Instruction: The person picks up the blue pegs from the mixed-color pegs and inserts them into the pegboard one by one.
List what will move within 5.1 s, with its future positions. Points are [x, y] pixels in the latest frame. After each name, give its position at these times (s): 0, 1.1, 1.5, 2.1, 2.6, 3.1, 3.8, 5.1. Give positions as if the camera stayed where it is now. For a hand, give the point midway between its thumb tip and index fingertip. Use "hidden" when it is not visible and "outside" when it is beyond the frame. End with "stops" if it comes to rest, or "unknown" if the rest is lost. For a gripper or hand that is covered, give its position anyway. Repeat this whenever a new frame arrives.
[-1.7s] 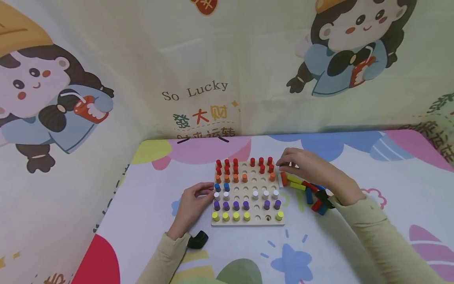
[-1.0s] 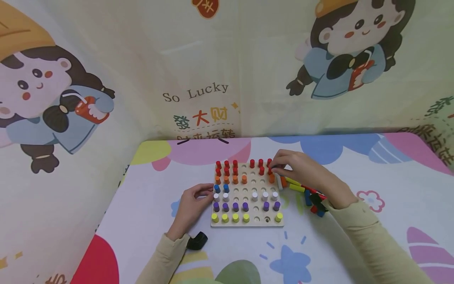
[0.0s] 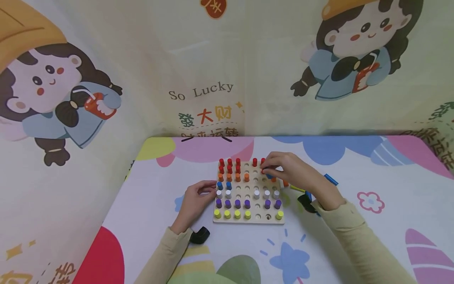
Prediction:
blue wooden peg: [270, 176] [255, 179] [253, 180] [250, 182] [245, 183] [238, 185] stops
right hand: [263, 175] [250, 178] [247, 178] [245, 180] [240, 181] [235, 184] [234, 186] [234, 188]

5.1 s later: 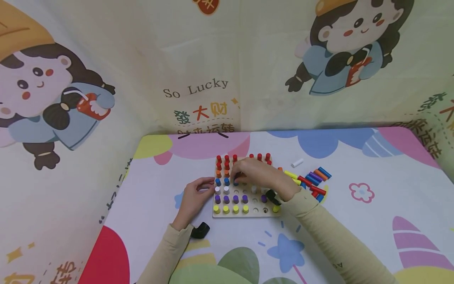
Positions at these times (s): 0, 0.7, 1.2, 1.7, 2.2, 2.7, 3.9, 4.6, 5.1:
right hand: [232, 184] [233, 184] [242, 183] [252, 182] [266, 178] [280, 179] [305, 181] stops

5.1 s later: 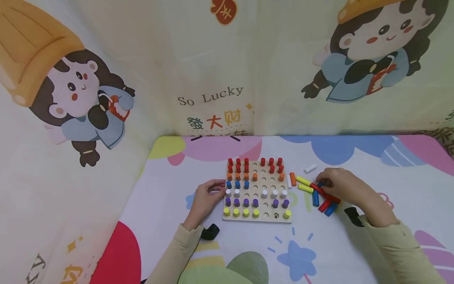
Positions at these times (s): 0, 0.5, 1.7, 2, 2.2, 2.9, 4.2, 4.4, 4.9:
blue wooden peg: [320, 185] [318, 181] [303, 176] [297, 175] [292, 175] [281, 175] [263, 178] [261, 179] [256, 184]
right hand: [321, 189] [316, 186] [303, 182] [297, 181] [291, 181] [280, 179] [261, 183] [259, 184] [256, 186]

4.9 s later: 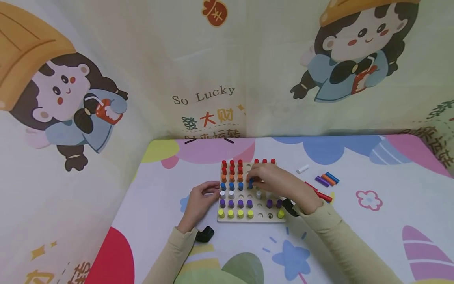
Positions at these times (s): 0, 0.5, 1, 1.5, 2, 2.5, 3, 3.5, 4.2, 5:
right hand: [250, 187] [248, 187] [247, 188] [248, 189] [248, 189] [248, 189] [252, 186] [264, 181] [281, 180] [300, 179]

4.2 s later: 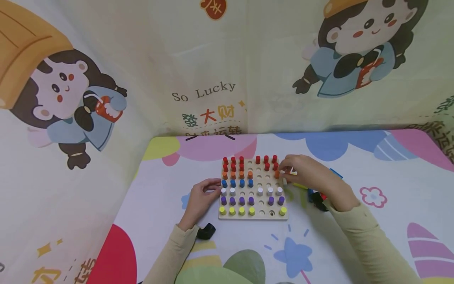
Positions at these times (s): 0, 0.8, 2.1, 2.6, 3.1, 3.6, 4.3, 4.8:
blue wooden peg: [337, 174] [337, 174] [337, 174] [337, 174] [337, 174] [330, 170] stops
right hand: [283, 178] [302, 177] [326, 172] [331, 173] stops

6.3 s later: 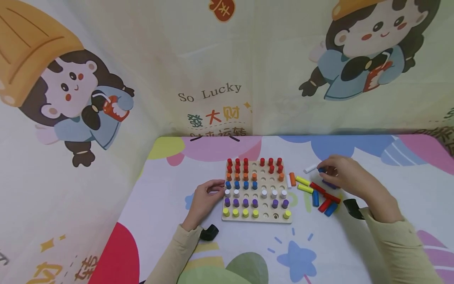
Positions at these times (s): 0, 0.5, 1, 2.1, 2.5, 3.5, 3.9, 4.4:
blue wooden peg: [323, 170] [316, 171] [309, 171] [296, 171] [290, 174] [274, 179] [270, 180] [266, 181]
right hand: [321, 176] [314, 178] [308, 178] [296, 176] [291, 177] [275, 182] [270, 183] [266, 184]

